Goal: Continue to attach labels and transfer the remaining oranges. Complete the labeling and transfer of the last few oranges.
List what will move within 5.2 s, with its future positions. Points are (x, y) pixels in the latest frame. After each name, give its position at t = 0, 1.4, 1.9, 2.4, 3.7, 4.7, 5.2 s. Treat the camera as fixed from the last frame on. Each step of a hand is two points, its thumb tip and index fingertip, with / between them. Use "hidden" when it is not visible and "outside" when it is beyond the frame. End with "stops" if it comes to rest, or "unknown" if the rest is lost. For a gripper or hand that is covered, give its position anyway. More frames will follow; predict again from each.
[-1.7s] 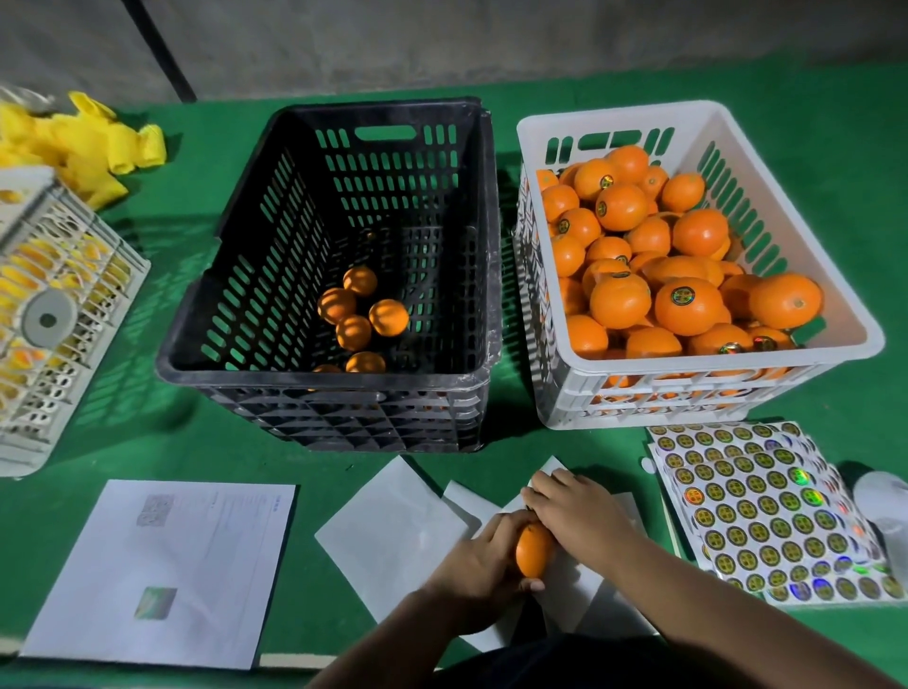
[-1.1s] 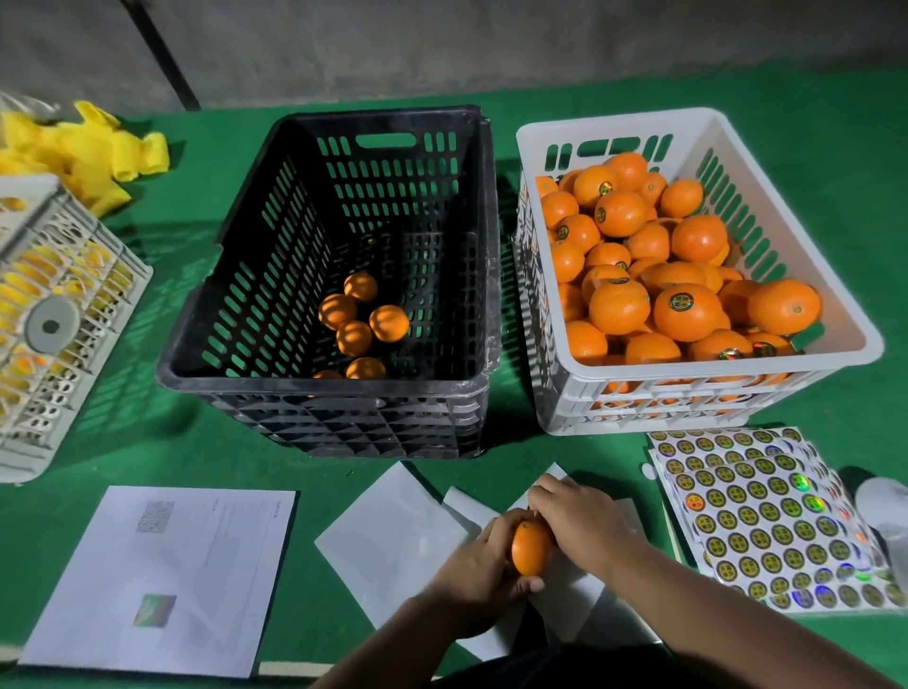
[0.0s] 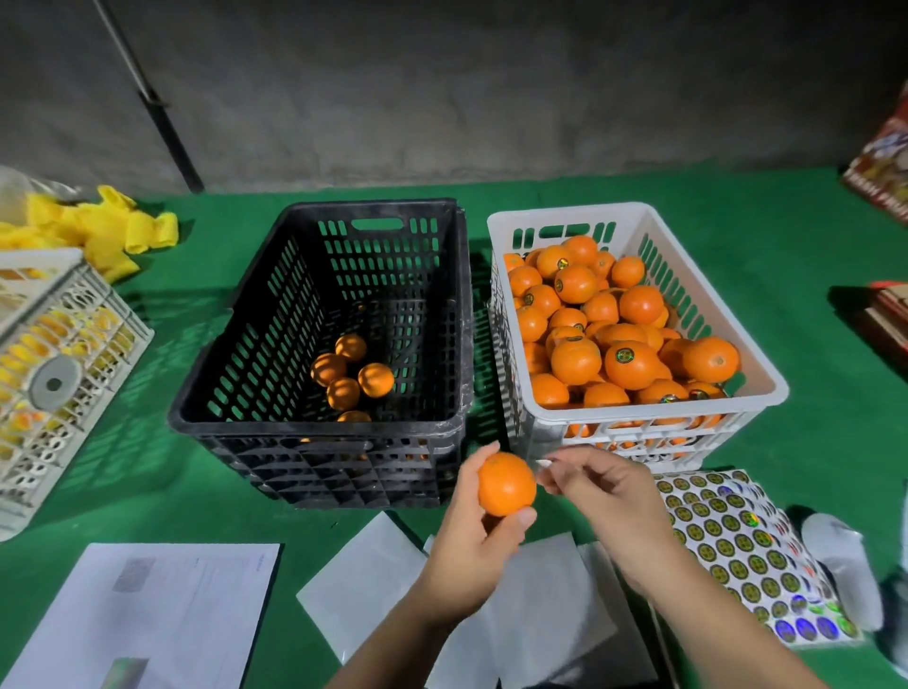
orange: (505, 484) hidden (536, 307) (538, 302) (560, 298) stops
orange: (376, 379) (376, 379) (376, 379) (376, 379) hidden (446, 319) (523, 492)

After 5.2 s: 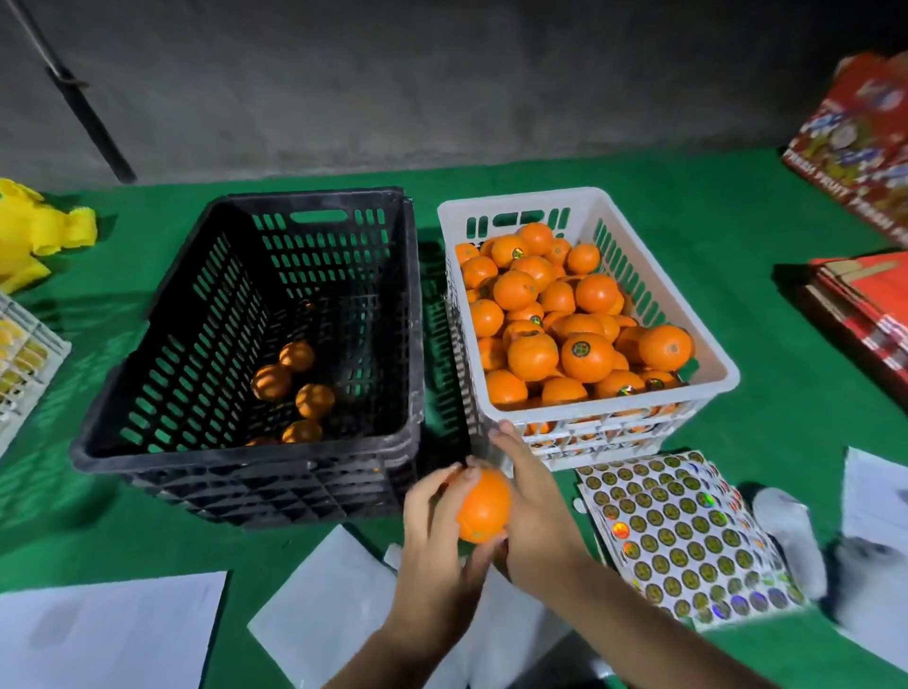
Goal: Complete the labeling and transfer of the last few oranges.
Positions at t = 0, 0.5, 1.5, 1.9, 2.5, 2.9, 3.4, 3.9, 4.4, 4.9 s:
orange: (481, 504) (512, 548) (472, 556) (473, 553) (468, 555) (470, 555) (467, 556) (468, 537) (483, 530) (513, 504)
sheet of round stickers: (671, 533) (671, 533) (561, 547) (557, 551) (530, 549) (529, 597) (531, 583) stops
left hand: (499, 528)/(476, 468) (525, 576)/(511, 523) (470, 542)/(480, 542) (485, 545)/(482, 538) (486, 547)/(479, 561) (496, 554)/(482, 534) (499, 564)/(465, 548) (501, 541)/(481, 514) (492, 514)/(491, 490) (492, 507)/(488, 475)
right hand: (480, 524)/(481, 442) (565, 580)/(561, 533) (543, 582)/(520, 537) (507, 568)/(506, 540) (502, 572)/(500, 551) (511, 565)/(504, 552) (533, 536)/(528, 534) (508, 546)/(493, 535) (495, 491)/(469, 493) (504, 477)/(496, 475)

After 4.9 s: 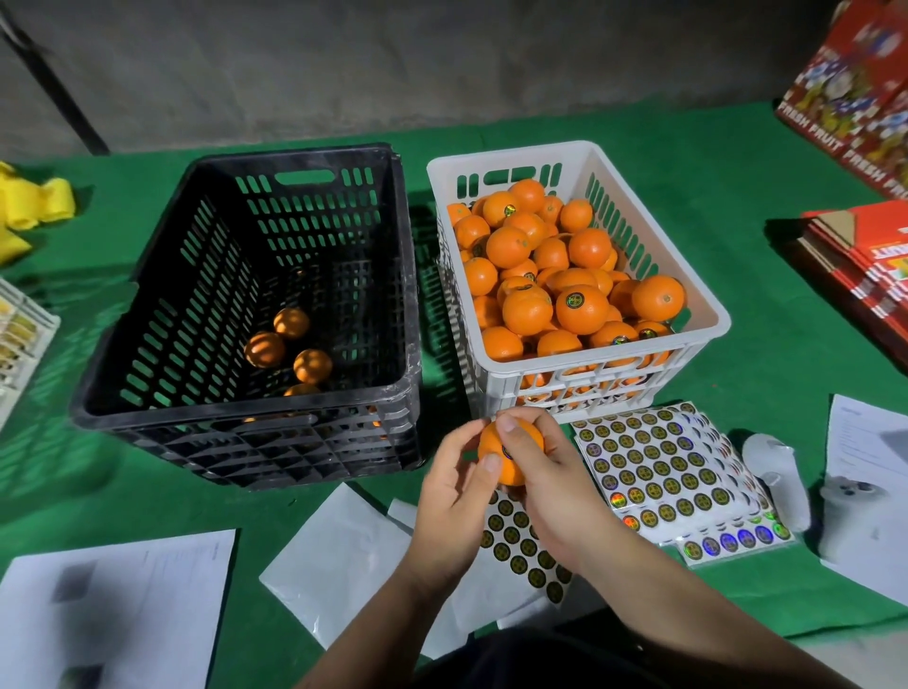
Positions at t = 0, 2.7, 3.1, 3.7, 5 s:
orange: (511, 449) (634, 300) stops
orange: (312, 367) hidden (361, 265) (465, 504) (483, 558)
sheet of round stickers: (525, 540) (525, 540) (525, 540) (525, 540) (541, 525)
right hand: (502, 419)/(494, 420) (439, 356)/(415, 292) (443, 357)/(415, 292) (488, 415)/(475, 368) (491, 503)/(489, 502)

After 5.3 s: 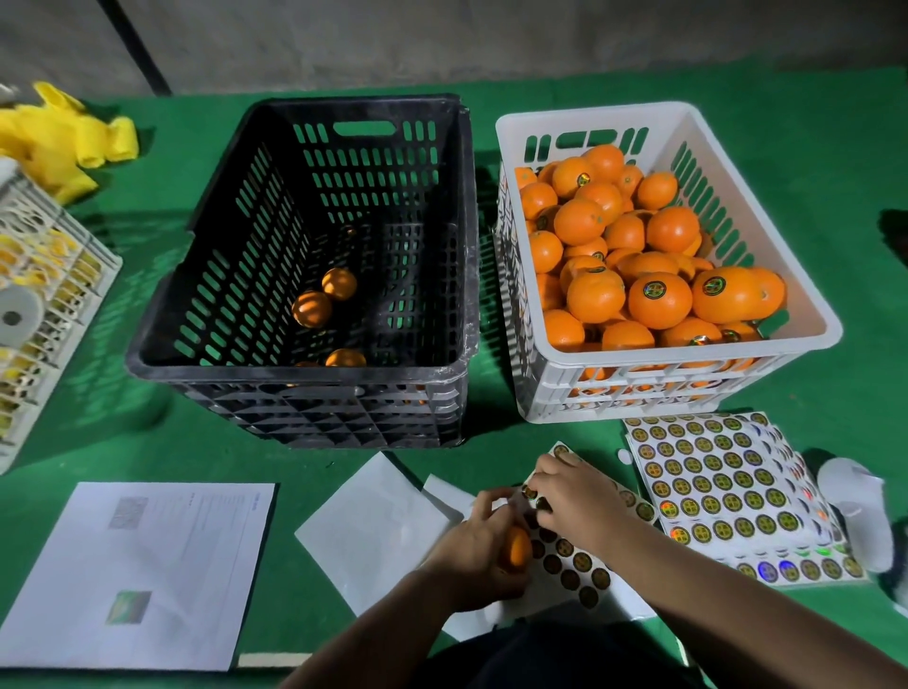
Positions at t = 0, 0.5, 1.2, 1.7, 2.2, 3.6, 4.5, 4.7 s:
orange: (518, 547) (516, 546) (517, 529) (518, 488) (529, 485) hidden (628, 224) (628, 224)
orange: (339, 283) (339, 283) (339, 283) (339, 283) (339, 283) (339, 283) (332, 276) (350, 261)
sheet of round stickers: (579, 528) (578, 521) (561, 509) stops
left hand: (532, 578)/(524, 521) (529, 577)/(523, 512) (537, 557)/(526, 502) (553, 517)/(536, 476) (556, 524)/(552, 474) (491, 347)/(494, 305) (384, 298)/(372, 288) (364, 296)/(371, 266)
right hand: (535, 504)/(532, 488) (547, 520)/(543, 509) (550, 493)/(542, 485) (543, 495)/(540, 480) (543, 509)/(545, 467) (575, 239)/(618, 204) (510, 317)/(512, 258) (511, 317)/(515, 258)

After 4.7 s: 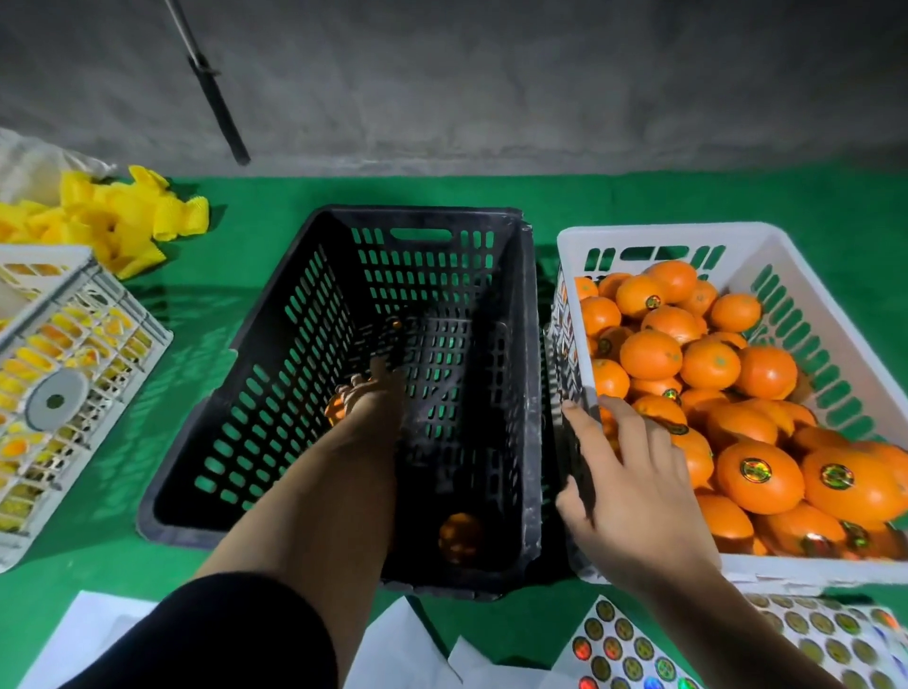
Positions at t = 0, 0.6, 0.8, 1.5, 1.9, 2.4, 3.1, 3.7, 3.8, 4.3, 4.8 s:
orange: (392, 367) (464, 323) (489, 323) outside outside outside outside outside outside outside outside
sheet of round stickers: (621, 656) (621, 656) (621, 656) (621, 656) outside outside outside stops
left hand: (404, 404)/(414, 369) (477, 349)/(468, 308) (522, 355)/(495, 293) outside/(606, 682) outside/(575, 676) outside/(572, 672) outside/(571, 673) outside/(572, 680) outside/(575, 681) outside/(570, 672) outside
right hand: (576, 485)/(583, 410) (576, 480)/(587, 411) (576, 478)/(593, 411) outside/(619, 638) outside/(592, 631) (572, 662)/(574, 650) outside outside outside outside outside

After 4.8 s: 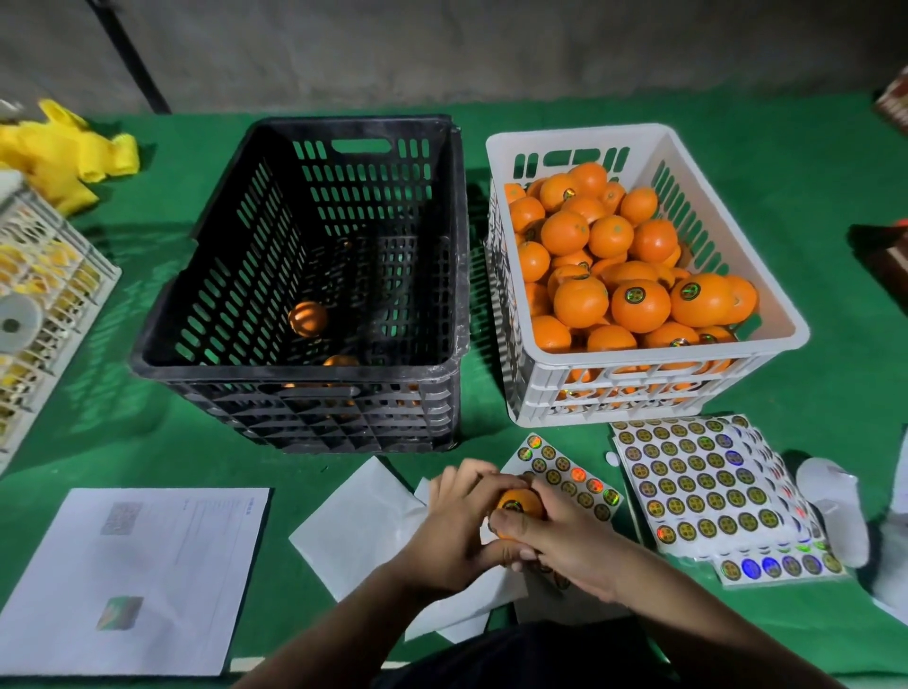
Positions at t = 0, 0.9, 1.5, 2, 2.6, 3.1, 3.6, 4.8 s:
orange: (519, 509) (611, 258) (600, 253) stops
orange: (301, 373) (301, 373) (301, 373) (345, 352) (396, 327) (448, 281) (512, 500) (515, 500)
sheet of round stickers: (559, 504) (559, 504) (559, 504) (559, 504) (559, 504) (559, 504) (550, 514) (553, 537)
left hand: (537, 545)/(527, 482) (478, 337)/(458, 304) (474, 328)/(461, 298) (396, 337)/(416, 314) (395, 349)/(403, 319) (472, 317)/(444, 246) (526, 527)/(512, 477) (529, 518)/(513, 482)
right hand: (488, 521)/(495, 502) (581, 250)/(605, 238) (485, 304)/(486, 262) (487, 334)/(454, 274) (488, 333)/(460, 266) (487, 333)/(462, 270) (549, 493)/(535, 442) (526, 468)/(540, 459)

